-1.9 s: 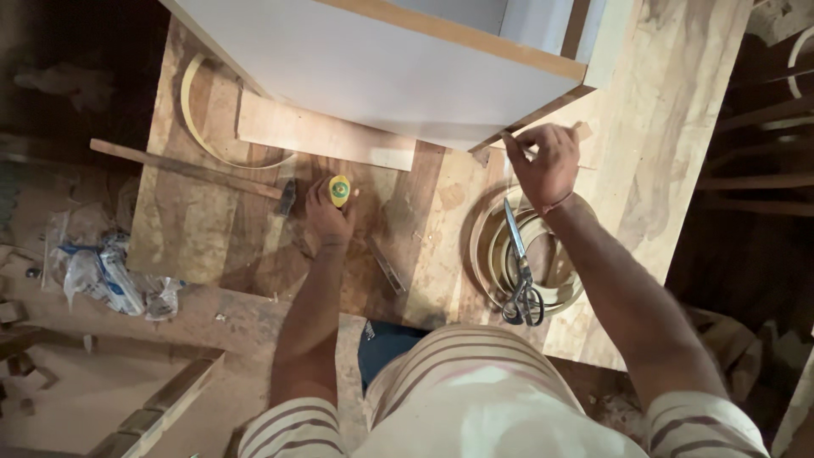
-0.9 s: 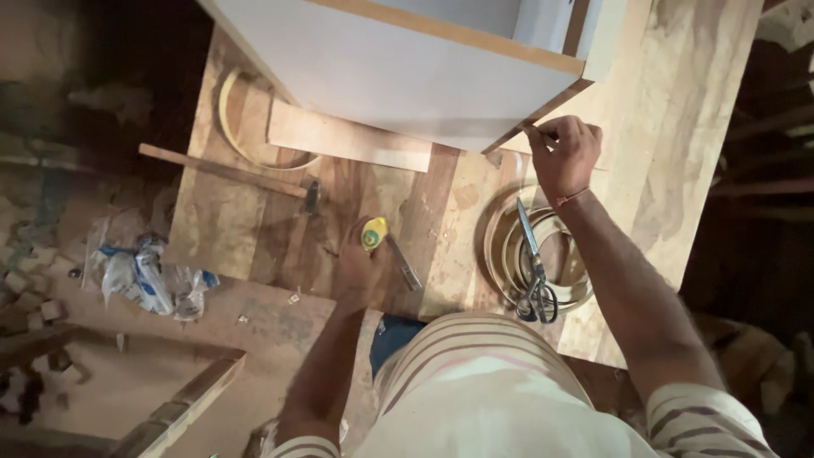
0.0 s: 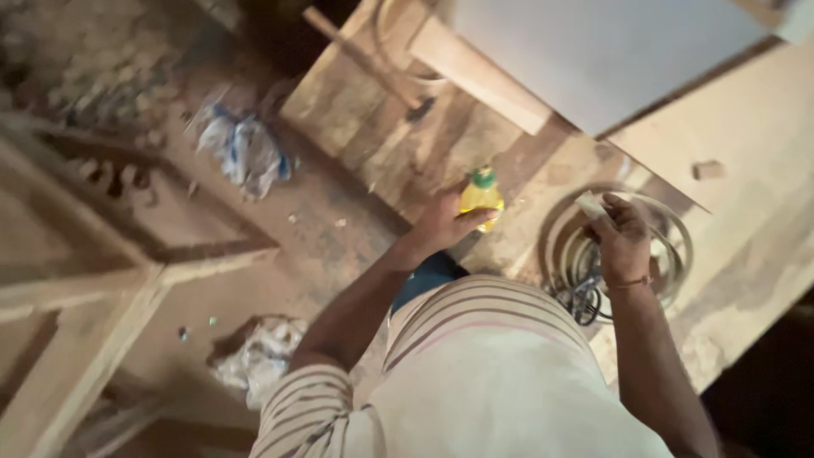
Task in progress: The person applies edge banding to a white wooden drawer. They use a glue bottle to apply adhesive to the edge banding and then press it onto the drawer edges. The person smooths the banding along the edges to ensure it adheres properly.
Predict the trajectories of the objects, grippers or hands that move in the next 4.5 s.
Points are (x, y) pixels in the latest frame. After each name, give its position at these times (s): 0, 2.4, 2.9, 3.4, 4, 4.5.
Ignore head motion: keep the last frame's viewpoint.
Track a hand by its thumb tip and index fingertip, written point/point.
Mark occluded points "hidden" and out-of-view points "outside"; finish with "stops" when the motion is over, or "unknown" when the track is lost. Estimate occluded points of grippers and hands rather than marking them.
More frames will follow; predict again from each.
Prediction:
yellow glue bottle with green cap: (481, 198) (407, 180) (459, 176) (479, 167) stops
short strip of edge banding: (593, 207) hidden (507, 149) (523, 159) stops
left hand: (490, 213)/(488, 190) (405, 166)/(397, 151) (456, 194)/(442, 179) (465, 173)/(473, 161) (458, 163)/(460, 155) (459, 161)/(458, 160)

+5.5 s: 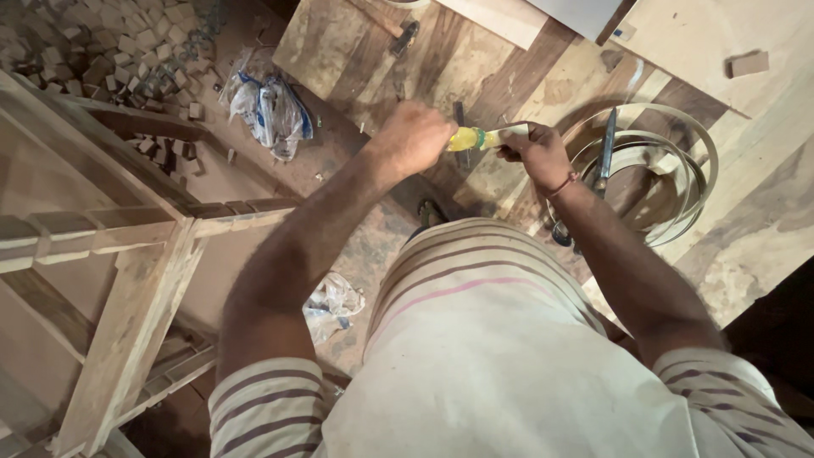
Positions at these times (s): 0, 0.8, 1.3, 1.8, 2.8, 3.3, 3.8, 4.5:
yellow glue bottle with green cap: (467, 139) (435, 74) (429, 70) (422, 74) stops
short strip of edge banding: (513, 132) (536, 112) (533, 116) (569, 53) (596, 0) outside outside outside
left hand: (432, 141)/(435, 143) (437, 85)/(438, 54) (436, 76)/(426, 65) (430, 79)/(418, 66) (423, 82)/(412, 59) (421, 88)/(410, 64) (420, 83)/(411, 62) (420, 81)/(412, 61)
right hand: (506, 133)/(500, 136) (544, 113)/(540, 111) (543, 123)/(542, 119) (583, 59)/(580, 58) (602, 28)/(604, 6) (609, 5)/outside outside outside

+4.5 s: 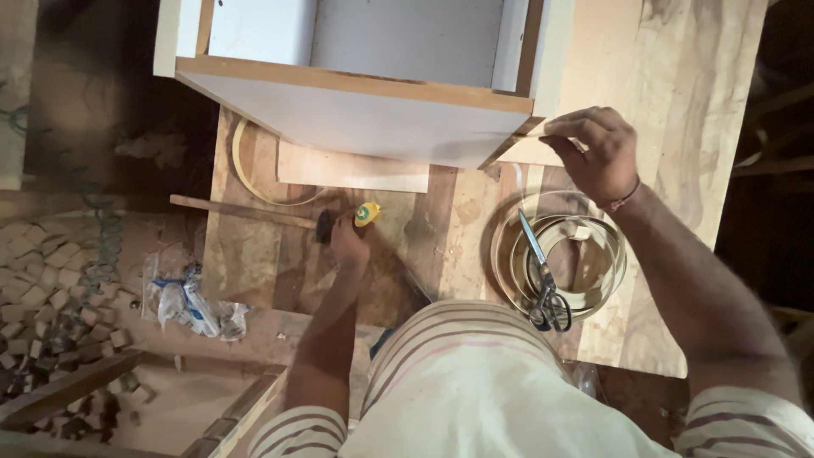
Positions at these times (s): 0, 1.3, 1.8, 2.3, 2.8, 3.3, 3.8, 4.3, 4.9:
short strip of edge banding: (532, 135) (525, 148) (540, 134) (538, 136) (549, 128) (547, 120) (564, 124) (552, 128) (557, 121)
right hand: (543, 135)/(553, 130) (540, 147)/(542, 151) (555, 135)/(562, 141) (552, 142)/(562, 141) (563, 134)/(567, 128) (562, 123)/(570, 122) (581, 128)/(588, 127) (564, 139)/(573, 139) (570, 124)/(581, 137)

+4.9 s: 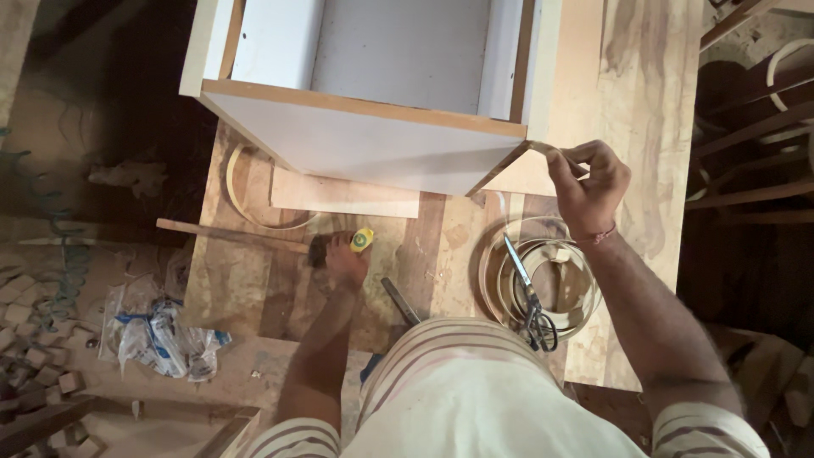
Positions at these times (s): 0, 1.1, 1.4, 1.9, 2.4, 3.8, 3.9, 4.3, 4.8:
short strip of edge banding: (543, 149) (534, 149) (555, 171) (527, 159) (536, 183) (523, 163) (535, 168) (511, 166) (548, 168)
right hand: (555, 152)/(565, 164) (542, 152)/(557, 163) (562, 172)/(572, 178) (532, 161)/(550, 168) (546, 187)/(558, 191) (527, 168)/(540, 177) (536, 175)/(546, 180) (515, 167)/(527, 172) (551, 175)/(558, 185)

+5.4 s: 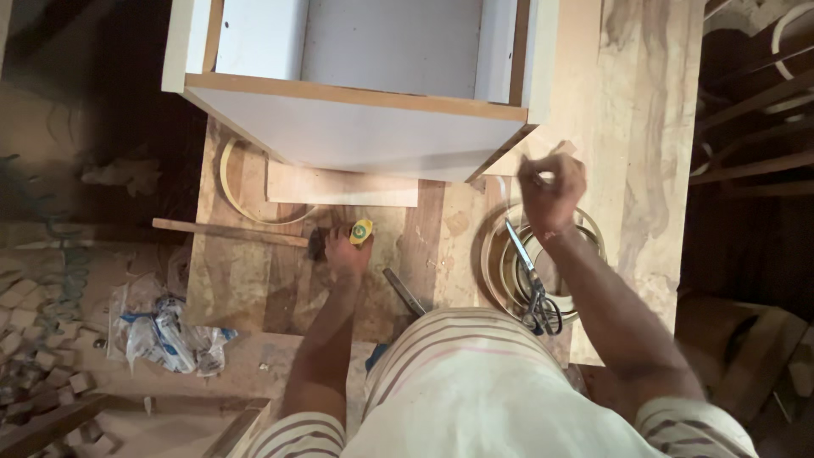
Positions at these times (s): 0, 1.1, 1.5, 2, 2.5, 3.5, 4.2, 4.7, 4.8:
short strip of edge banding: (525, 162) (549, 152) (524, 139) (528, 147) (532, 160) (563, 141) (537, 127) (541, 149) (523, 154)
right hand: (524, 160)/(535, 173) (557, 157)/(568, 167) (528, 142)/(546, 154) (531, 156)/(544, 164) (535, 167)/(551, 175) (565, 145)/(580, 156) (547, 126)/(563, 144) (546, 153)/(558, 160) (527, 161)/(542, 169)

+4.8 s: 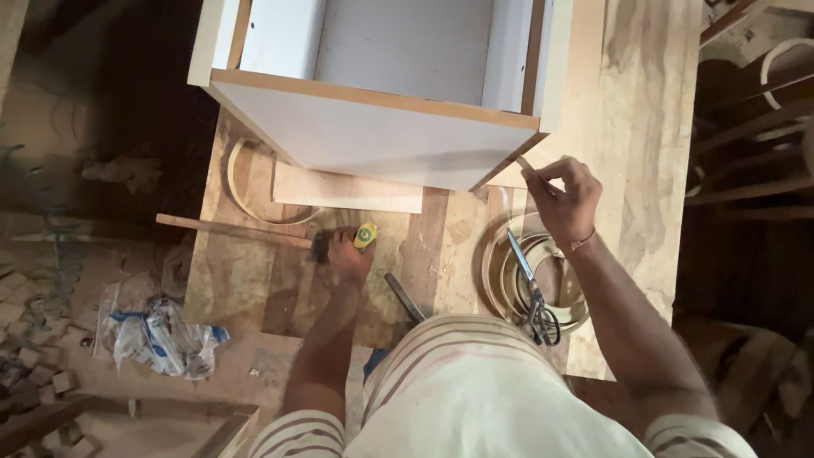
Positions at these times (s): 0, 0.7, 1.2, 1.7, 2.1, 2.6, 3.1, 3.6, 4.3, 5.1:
short strip of edge banding: (525, 165) (552, 165) (515, 160) (537, 168) (519, 161) (536, 160) (516, 161) (521, 170) (515, 161) (513, 165)
right hand: (529, 173)/(544, 180) (550, 163)/(566, 178) (515, 160)/(533, 170) (536, 171)/(548, 182) (520, 163)/(537, 171) (538, 159)/(549, 173) (519, 166)/(532, 175) (521, 172)/(533, 184) (513, 164)/(531, 179) (514, 167)/(528, 179)

